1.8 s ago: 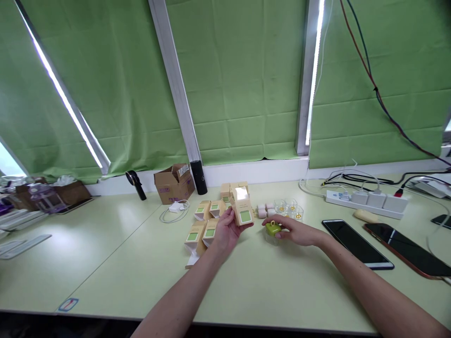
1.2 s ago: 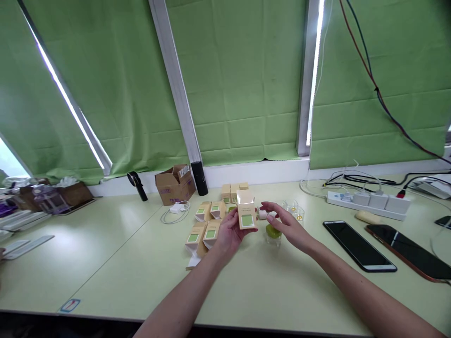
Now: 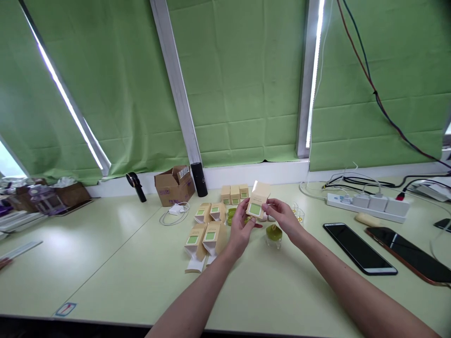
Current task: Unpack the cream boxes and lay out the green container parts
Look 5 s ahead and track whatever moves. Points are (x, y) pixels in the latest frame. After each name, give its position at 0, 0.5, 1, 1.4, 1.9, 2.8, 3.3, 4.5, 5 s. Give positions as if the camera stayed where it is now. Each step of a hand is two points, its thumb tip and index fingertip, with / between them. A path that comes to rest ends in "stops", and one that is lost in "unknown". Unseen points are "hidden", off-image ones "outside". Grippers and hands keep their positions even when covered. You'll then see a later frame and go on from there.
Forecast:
cream cardboard box with green label: (258, 201) (256, 203) (255, 206) (257, 206) (257, 206) (258, 204) (260, 205) (261, 209) (259, 211)
left hand: (257, 218)/(250, 200) (256, 219)/(250, 201) (256, 223)/(249, 204) (257, 227)/(250, 204) (257, 220)/(251, 203) (257, 219)/(249, 204) (253, 215)/(252, 207) (246, 210)/(250, 217) (254, 215)/(255, 216)

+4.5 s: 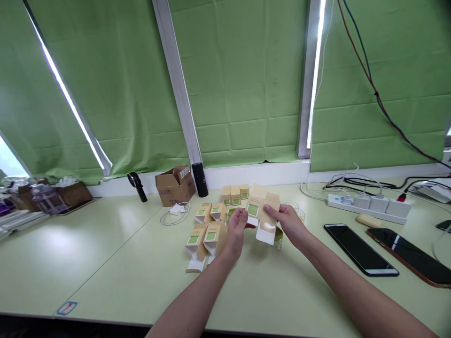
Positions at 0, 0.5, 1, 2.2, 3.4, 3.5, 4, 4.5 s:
cream cardboard box with green label: (262, 209) (260, 211) (249, 202) (244, 196) (276, 186) (277, 191) (281, 194) (282, 194)
left hand: (248, 210)/(251, 217) (255, 215)/(256, 216) (247, 209)/(245, 213) (240, 207)/(235, 213) (250, 207)/(246, 209) (250, 208)/(246, 210) (252, 209)/(248, 211) (265, 227)/(259, 217)
right hand: (264, 206)/(261, 210) (263, 207)/(261, 214) (275, 196)/(268, 205) (268, 214)/(268, 212) (282, 192)/(284, 185) (284, 193)/(286, 189) (286, 193)/(288, 192) (287, 184)/(287, 182)

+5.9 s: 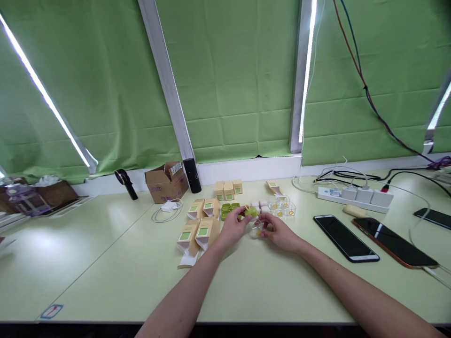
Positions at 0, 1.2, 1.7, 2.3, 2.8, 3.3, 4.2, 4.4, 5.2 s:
green container lid: (252, 212) (235, 208) (235, 208) (236, 208) (236, 207) (236, 207) (243, 212) (246, 213) (255, 207)
clear plastic container base: (259, 223) (264, 213) (277, 209) (295, 217) stops
white cylindrical insert: hidden (240, 206) (240, 206) (241, 207) (241, 206) (241, 207) (245, 211) (247, 213) (251, 212)
left hand: (253, 215)/(252, 210) (235, 202)/(236, 208) (235, 202)/(236, 208) (237, 203)/(238, 207) (238, 204)/(239, 207) (238, 204)/(239, 207) (238, 202)/(248, 215) (240, 203)/(249, 216) (243, 205)/(243, 220)
right hand: (261, 234)/(257, 222) (271, 212)/(266, 211) (275, 215)/(275, 202) (303, 222)/(295, 213) (305, 222)/(297, 211) (302, 218)/(298, 205) (250, 220)/(245, 205) (251, 221)/(245, 206) (260, 201)/(253, 208)

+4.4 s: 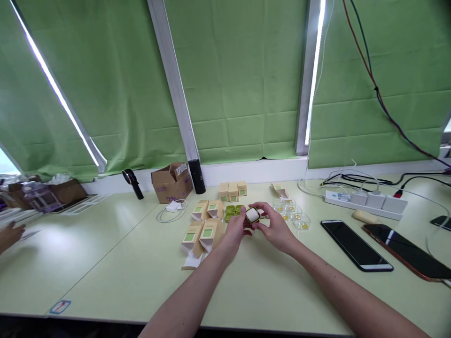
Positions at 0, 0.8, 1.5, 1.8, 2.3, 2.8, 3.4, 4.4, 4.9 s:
green container lid: (252, 216) (261, 209) (256, 214) (256, 214) (255, 217) (255, 218) (252, 217) (254, 216) (256, 216)
left hand: (245, 205)/(255, 219) (248, 208)/(249, 222) (255, 212)/(253, 211) (256, 214)/(254, 208) (257, 215)/(258, 211) (257, 217)/(257, 211) (251, 219)/(256, 209) (255, 222)/(256, 210) (256, 221)/(256, 208)
right hand: (256, 224)/(251, 208) (266, 203)/(259, 211) (255, 221)/(259, 210) (259, 222)/(257, 212) (259, 223)/(253, 212) (260, 221)/(252, 213) (259, 222)/(249, 211) (261, 217)/(257, 210) (262, 211)/(258, 209)

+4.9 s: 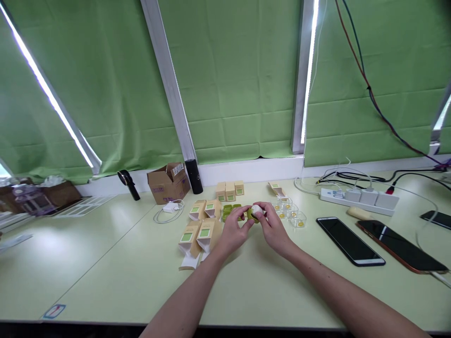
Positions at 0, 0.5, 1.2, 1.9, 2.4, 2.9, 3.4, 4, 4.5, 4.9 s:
green container lid: (252, 215) (253, 215) (235, 205) (237, 205) (238, 205) (239, 205) (243, 206) (244, 204) (254, 210) (255, 210)
white cylindrical insert: (257, 210) (263, 204) (268, 200) (266, 204) (268, 216) (269, 219) (270, 219) hidden hidden hidden
left hand: (252, 220)/(252, 207) (251, 220)/(250, 210) (235, 206)/(231, 198) (237, 207)/(233, 199) (237, 208)/(233, 199) (238, 208)/(234, 199) (243, 213)/(237, 201) (246, 210)/(240, 203) (248, 210)/(255, 220) (249, 211)/(248, 205)
right hand: (259, 210)/(254, 208) (266, 202)/(263, 199) (270, 199)/(267, 195) (268, 208)/(270, 197) (276, 219)/(268, 215) (277, 222)/(268, 218) (279, 211)/(277, 203) (251, 216)/(250, 202) (255, 217)/(255, 205) (254, 217)/(255, 205)

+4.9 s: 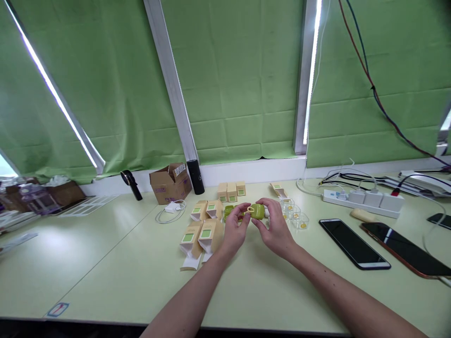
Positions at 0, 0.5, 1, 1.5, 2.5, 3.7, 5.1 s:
left hand: (251, 212)/(250, 206) (250, 215)/(251, 212) (249, 216)/(250, 214) (249, 216)/(250, 216) (251, 217)/(248, 206) (255, 224)/(254, 210) (255, 223)/(255, 211)
right hand: (256, 218)/(256, 206) (255, 219)/(254, 207) (256, 221)/(253, 208) (255, 223)/(251, 209) (257, 220)/(253, 202) (262, 217)/(253, 216) (263, 215)/(260, 222)

